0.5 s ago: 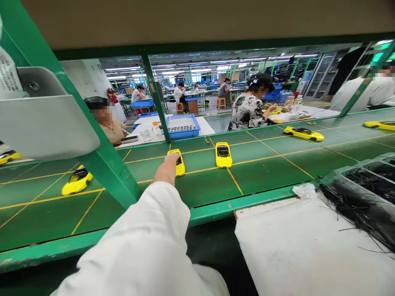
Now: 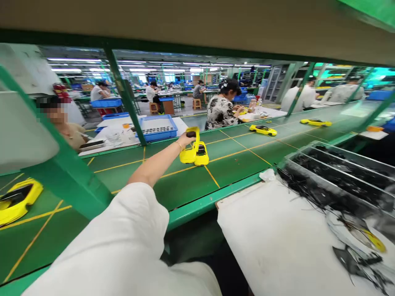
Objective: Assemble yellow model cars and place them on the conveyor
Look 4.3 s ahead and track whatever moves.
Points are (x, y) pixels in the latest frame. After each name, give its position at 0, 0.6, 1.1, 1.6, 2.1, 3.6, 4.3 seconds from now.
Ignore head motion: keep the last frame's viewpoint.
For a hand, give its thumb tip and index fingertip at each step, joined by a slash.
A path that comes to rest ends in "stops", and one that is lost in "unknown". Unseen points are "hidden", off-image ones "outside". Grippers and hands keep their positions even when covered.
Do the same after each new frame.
yellow model car body: hidden outside (290, 294) (278, 288) (277, 293) (276, 284) (282, 286)
clear glue syringe: hidden hidden hidden outside (384, 285) hidden outside

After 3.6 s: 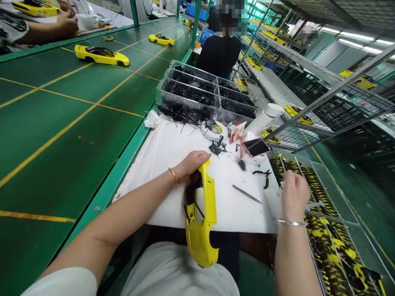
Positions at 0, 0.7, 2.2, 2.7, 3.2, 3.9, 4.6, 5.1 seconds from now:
yellow model car body: (200, 214) (202, 213) (206, 210) (204, 209) (204, 207) (203, 210) (207, 219) (208, 219)
metal tweezers: (247, 194) (273, 186) (251, 179) (242, 175) (240, 173) (247, 177) (249, 206) (249, 209)
left hand: (212, 155)/(203, 161) (213, 154)/(204, 163) (221, 156)/(219, 165) (219, 155)/(216, 161) (216, 154)/(211, 162) (217, 159)/(214, 166) (216, 186)/(215, 180) (220, 190)/(215, 180)
right hand: (291, 169)/(289, 172) (262, 181)/(259, 180) (231, 172)/(234, 169) (221, 169)/(224, 165) (221, 167)/(226, 165) (228, 172)/(233, 171) (227, 197)/(232, 199) (227, 198)/(231, 200)

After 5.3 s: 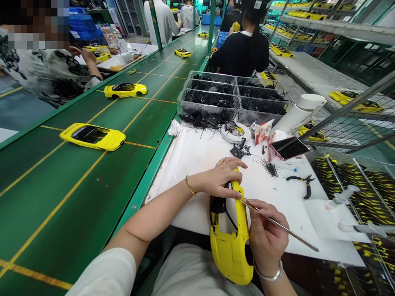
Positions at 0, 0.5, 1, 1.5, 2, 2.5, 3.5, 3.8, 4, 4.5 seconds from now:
yellow model car body: (230, 230) (230, 228) (228, 227) (232, 218) (226, 200) (231, 204) (226, 211) (225, 212) (225, 211) (228, 210)
clear glue syringe: (367, 229) (367, 229) (367, 229) (367, 229) (381, 230) (391, 239) (244, 205) (245, 206) (245, 204) (251, 217)
metal tweezers: (280, 225) (304, 207) (299, 220) stops
left hand: (243, 199)/(237, 188) (243, 190)/(236, 188) (243, 201)/(240, 189) (247, 171)/(249, 174) (200, 215)/(207, 176) (200, 216)/(210, 179) (205, 238)/(209, 186) stops
right hand: (251, 210)/(257, 212) (298, 219)/(303, 206) (257, 220)/(243, 212) (231, 235)/(224, 202) (378, 228)/(394, 227) outside/(385, 225) (249, 200)/(242, 212) (252, 201)/(246, 213) (252, 200)/(246, 212) (256, 209)/(249, 223)

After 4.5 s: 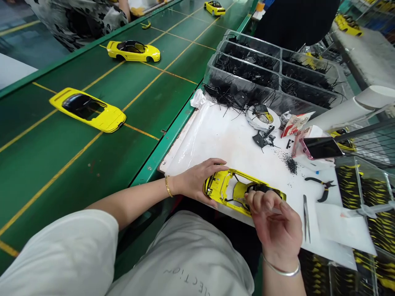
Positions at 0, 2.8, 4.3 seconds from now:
yellow model car body: (244, 193) (260, 208) (260, 208)
clear glue syringe: (268, 206) hidden outside
black plastic part with thin struts: hidden (260, 164) (274, 180)
left hand: (216, 211)/(232, 169) (273, 156)/(275, 159) (272, 224)/(278, 231)
right hand: (284, 201)/(269, 211) (323, 216)/(318, 205) (278, 186)/(268, 185)

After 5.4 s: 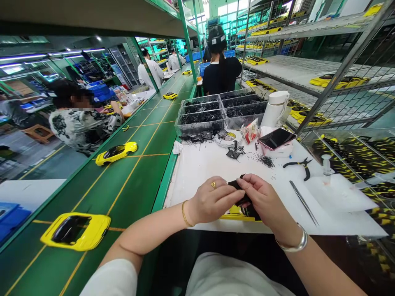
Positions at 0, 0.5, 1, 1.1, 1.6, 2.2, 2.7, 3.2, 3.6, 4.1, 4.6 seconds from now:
yellow model car body: (238, 210) (238, 210) (238, 210) (238, 210) (240, 205) (236, 204) (226, 202) (234, 203) (232, 201) (232, 201) (230, 198)
black plastic part with thin struts: (238, 188) (237, 185) (238, 197) (233, 199) (235, 203) (232, 205) (226, 199) (228, 201) stops
black and yellow plastic insert: hidden hidden hidden hidden hidden hidden outside outside (252, 206) (201, 197) (204, 201)
left hand: (238, 198)/(244, 196) (236, 188)/(236, 188) (231, 202)/(234, 199) (228, 203)/(232, 200) (231, 206)/(229, 212) (228, 213)/(236, 213) (222, 225)/(242, 216) (234, 228)/(246, 214) (240, 221)/(249, 216) (200, 197)/(205, 200) (198, 190)/(200, 203)
right hand: (237, 178)/(238, 184) (238, 182)/(235, 181) (243, 186)/(236, 182) (259, 187)/(257, 177) (266, 204)/(263, 196) (267, 207)/(264, 199) outside outside (264, 227)/(270, 220) (208, 203)/(202, 189) (211, 205)/(202, 194)

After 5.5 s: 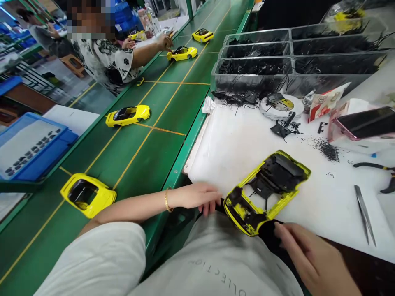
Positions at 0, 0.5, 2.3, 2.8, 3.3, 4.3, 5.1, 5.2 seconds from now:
yellow model car body: (267, 192) (266, 196) (154, 114) stops
yellow model car body: (128, 116) (128, 116) (113, 123) (116, 124) (249, 157) (265, 193) (260, 194) (259, 194)
black and yellow plastic insert: (244, 210) (253, 222) hidden hidden hidden hidden hidden hidden
left hand: (230, 194)/(221, 205) (249, 205)/(243, 205) (147, 111)/(138, 112) (141, 120)/(129, 125) (247, 220)/(240, 168) (285, 138)/(266, 147) (289, 141)/(268, 148) (289, 142)/(268, 149)
right hand: (273, 226)/(272, 229) (267, 220)/(265, 235) unknown

